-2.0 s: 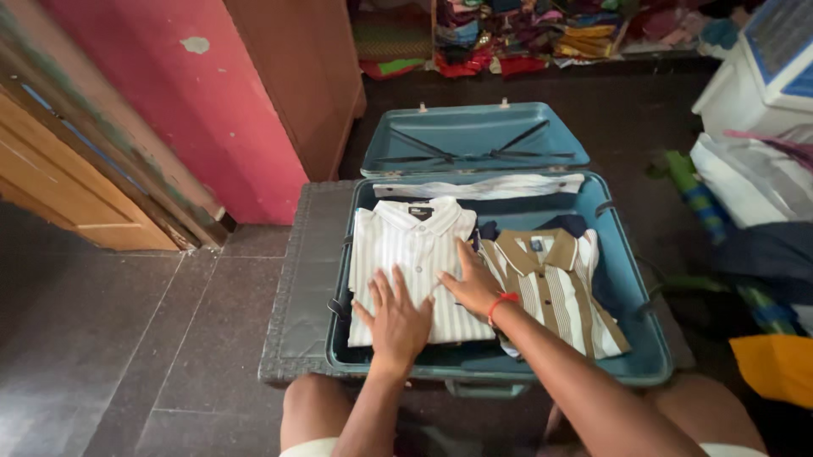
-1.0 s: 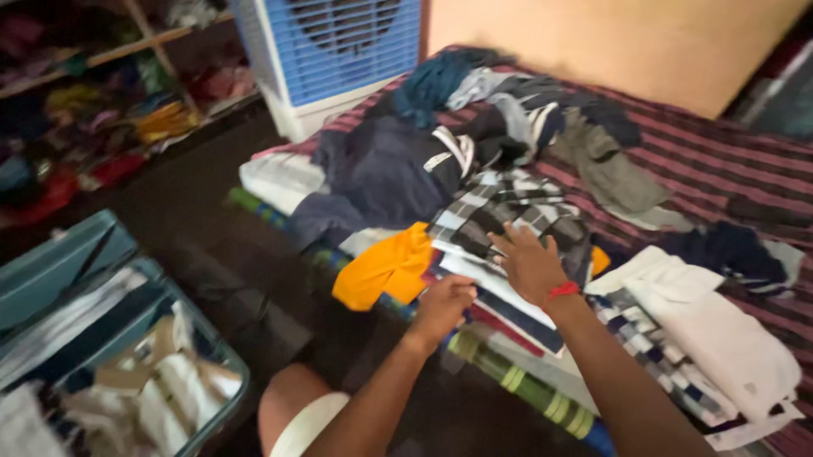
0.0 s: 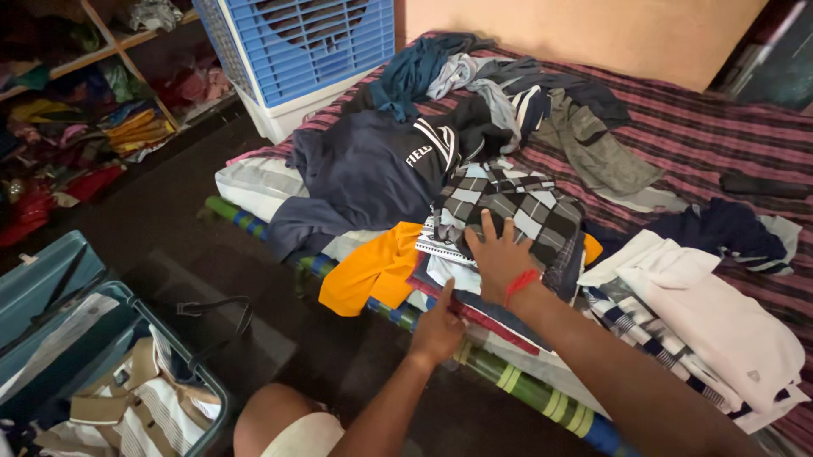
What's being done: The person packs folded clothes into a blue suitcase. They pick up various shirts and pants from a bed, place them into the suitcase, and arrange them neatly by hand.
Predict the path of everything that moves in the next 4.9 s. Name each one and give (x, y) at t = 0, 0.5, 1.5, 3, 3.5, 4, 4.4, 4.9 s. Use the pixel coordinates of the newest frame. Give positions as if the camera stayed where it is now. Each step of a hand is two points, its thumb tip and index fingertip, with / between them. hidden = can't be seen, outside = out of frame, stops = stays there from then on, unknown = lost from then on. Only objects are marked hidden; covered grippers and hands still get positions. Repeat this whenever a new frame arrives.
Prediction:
black and grey checked shirt: (508, 218) (501, 196) outside outside outside outside outside outside
left hand: (463, 323)/(448, 280) (466, 310)/(461, 280) outside/(76, 424) outside outside outside outside outside
right hand: (489, 288)/(469, 230) (494, 232)/(482, 202) (102, 389)/(118, 341) outside outside outside outside outside

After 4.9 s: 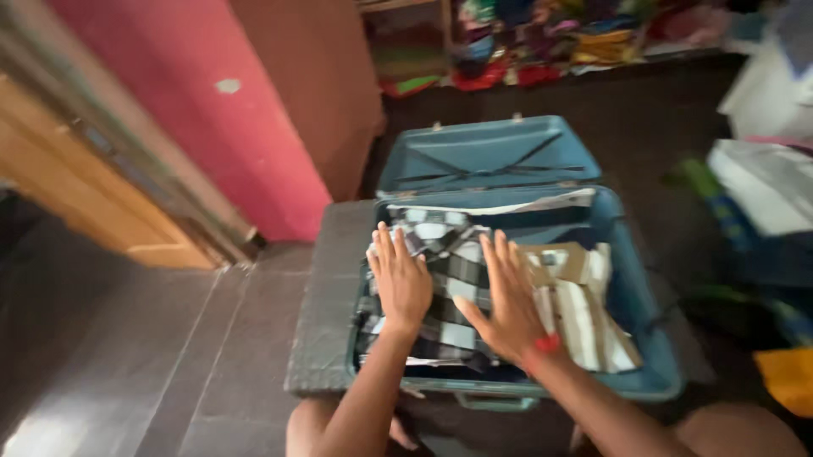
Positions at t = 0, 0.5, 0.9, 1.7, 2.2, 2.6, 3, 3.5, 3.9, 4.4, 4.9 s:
plain white collared shirt: outside outside outside outside hidden outside (577, 420) (402, 257) (403, 275) (386, 283) (397, 272)
left hand: (423, 258)/(397, 230) outside outside outside outside outside (506, 354)/(544, 342) (350, 266)/(350, 244) (361, 292)/(339, 273) (375, 357)/(326, 303) (343, 351)/(351, 322)
right hand: (457, 299)/(487, 239) outside outside outside outside outside (635, 403)/(618, 367) (446, 255)/(444, 245) (460, 286)/(483, 251) (455, 347)/(448, 341) (485, 343)/(475, 342)

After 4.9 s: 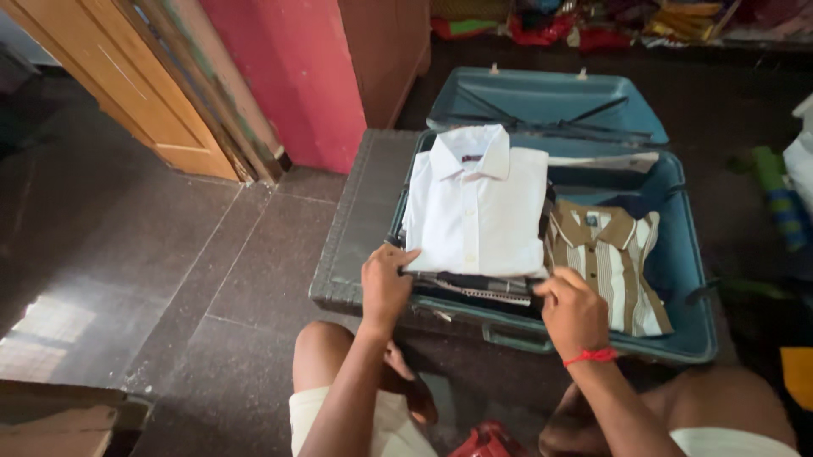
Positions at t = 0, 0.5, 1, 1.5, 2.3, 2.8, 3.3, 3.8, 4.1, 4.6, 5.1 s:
left hand: (402, 276)/(416, 249) (433, 197)/(404, 181) (466, 191)/(440, 155) (470, 195)/(449, 164) outside outside outside outside outside outside outside
right hand: (547, 294)/(538, 291) (519, 195)/(544, 183) (483, 191)/(511, 156) (475, 204)/(500, 172) outside outside outside outside outside outside outside

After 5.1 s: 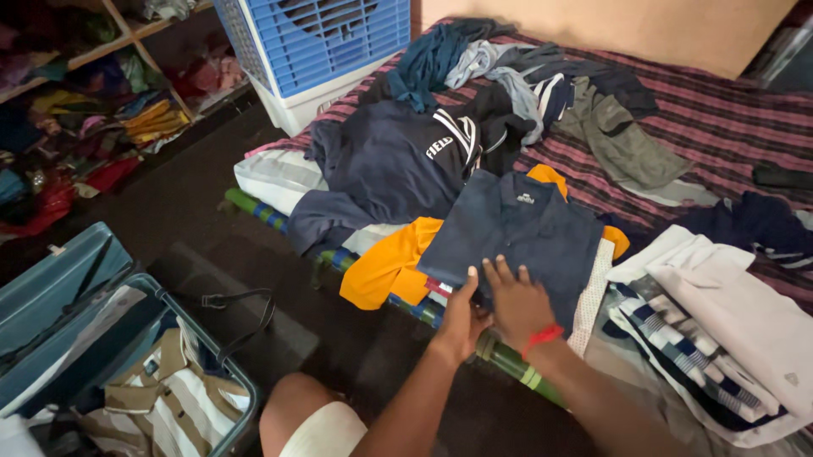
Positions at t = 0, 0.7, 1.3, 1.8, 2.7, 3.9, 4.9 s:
navy button-up shirt: (514, 241) (473, 313) (152, 384) (133, 412) (162, 401) (136, 404) (136, 404)
left hand: (467, 276)/(485, 278) (425, 302)/(434, 299) outside outside (164, 405)/(114, 398) outside (289, 334)/(257, 313)
right hand: (496, 317)/(487, 259) (559, 308)/(523, 285) (238, 310)/(228, 319) (195, 339)/(191, 325) (173, 397)/(175, 346) outside (390, 333)/(403, 295)

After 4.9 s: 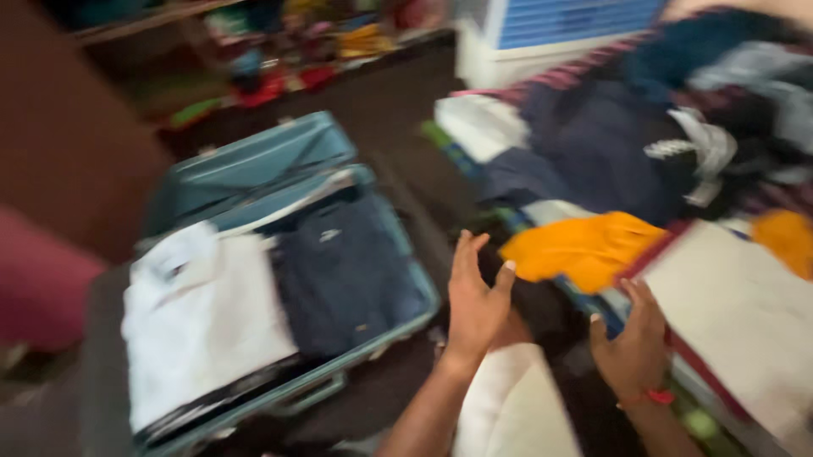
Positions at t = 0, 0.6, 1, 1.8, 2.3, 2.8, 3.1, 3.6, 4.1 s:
cream dotted shirt stacked on maroon garment: (737, 330) (737, 330) (749, 309) (473, 296) (337, 369) (340, 254) (348, 255) (340, 260) (346, 264)
left hand: (510, 267)/(479, 236) (652, 345)/(646, 328) (652, 353)/(659, 348) (432, 270)/(478, 251) (212, 376)/(263, 336) (239, 289)/(248, 271) (300, 303)/(276, 272) (305, 313)/(288, 290) (318, 251)/(283, 228)
right hand: (593, 311)/(627, 280) (684, 364)/(739, 327) (723, 350)/(736, 321) (556, 304)/(600, 259) (391, 334)/(381, 319) (383, 231)/(377, 217) (382, 255)/(383, 223) (384, 257)/(381, 222) (343, 254)/(348, 218)

